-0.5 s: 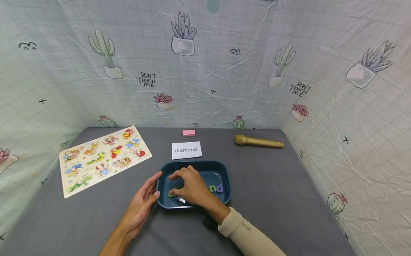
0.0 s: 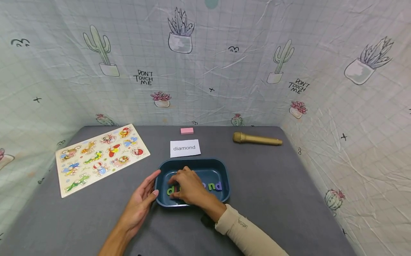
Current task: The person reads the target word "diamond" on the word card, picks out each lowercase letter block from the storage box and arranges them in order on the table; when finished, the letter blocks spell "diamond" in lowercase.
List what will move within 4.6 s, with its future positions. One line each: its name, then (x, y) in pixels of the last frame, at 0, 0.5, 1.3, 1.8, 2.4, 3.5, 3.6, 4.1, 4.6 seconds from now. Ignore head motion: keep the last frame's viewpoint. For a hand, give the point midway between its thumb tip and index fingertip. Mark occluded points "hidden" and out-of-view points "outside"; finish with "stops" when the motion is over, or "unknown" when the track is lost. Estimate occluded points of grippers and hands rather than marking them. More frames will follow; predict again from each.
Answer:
green letter d: (170, 191) (170, 189) (176, 179) (190, 175) (211, 167) (235, 167) stops
right hand: (167, 191) (167, 192) (172, 180) (187, 176) (209, 170) (233, 169) (233, 169) (233, 169) (230, 162)

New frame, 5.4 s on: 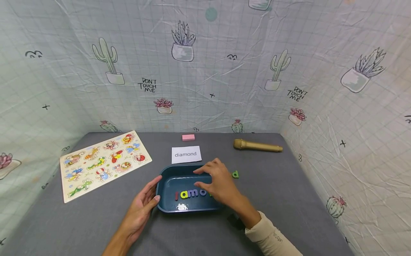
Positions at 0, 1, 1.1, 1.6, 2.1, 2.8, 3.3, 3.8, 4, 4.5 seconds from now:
red letter i: (177, 196) (177, 196) (177, 196) (177, 196) (178, 195) (176, 193) (177, 187) (188, 179) (193, 176) (206, 170)
right hand: (193, 180) (172, 190) (172, 190) (172, 195) (173, 198) (172, 193) (174, 188) (185, 181) (190, 177) (204, 171)

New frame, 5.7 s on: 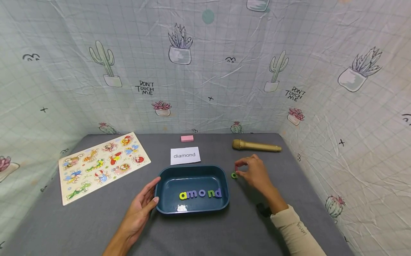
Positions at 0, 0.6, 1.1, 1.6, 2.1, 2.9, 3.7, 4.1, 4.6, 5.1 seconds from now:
right hand: (234, 169) (240, 174) (239, 175) (235, 168) (217, 170) (191, 182) (176, 186) (178, 191) (179, 197) (178, 195)

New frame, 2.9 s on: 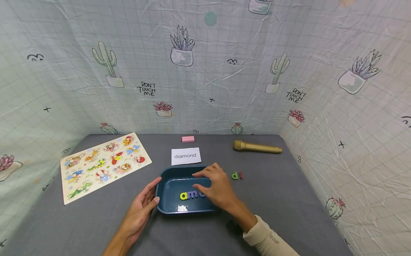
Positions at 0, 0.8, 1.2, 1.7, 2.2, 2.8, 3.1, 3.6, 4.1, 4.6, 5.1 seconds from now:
yellow letter a: (184, 196) (184, 196) (184, 196) (183, 196) (182, 194) (182, 185) (186, 183) (197, 176) (209, 171) (222, 168) (234, 167)
right hand: (192, 182) (177, 186) (178, 192) (180, 197) (179, 195) (179, 186) (183, 184) (194, 177) (207, 172) (220, 169) (232, 169)

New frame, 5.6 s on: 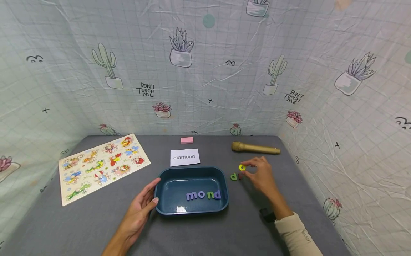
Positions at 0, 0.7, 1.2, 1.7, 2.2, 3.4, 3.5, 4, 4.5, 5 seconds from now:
yellow letter a: (242, 167) (247, 172) (246, 175) stops
right hand: (241, 169) (246, 173) (244, 177) (244, 174) (236, 168) (199, 182) (196, 184) (184, 187) (185, 192) (187, 198)

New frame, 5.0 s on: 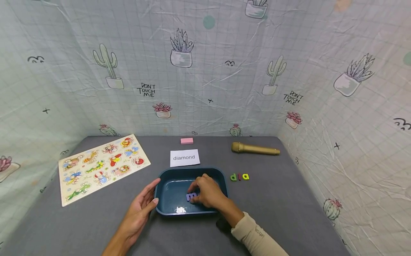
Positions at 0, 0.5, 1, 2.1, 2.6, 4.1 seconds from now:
purple letter m: (191, 196) (190, 193) (190, 186) (204, 176) (219, 173) (254, 175)
right hand: (187, 199) (186, 195) (186, 188) (201, 178) (215, 175) (251, 176)

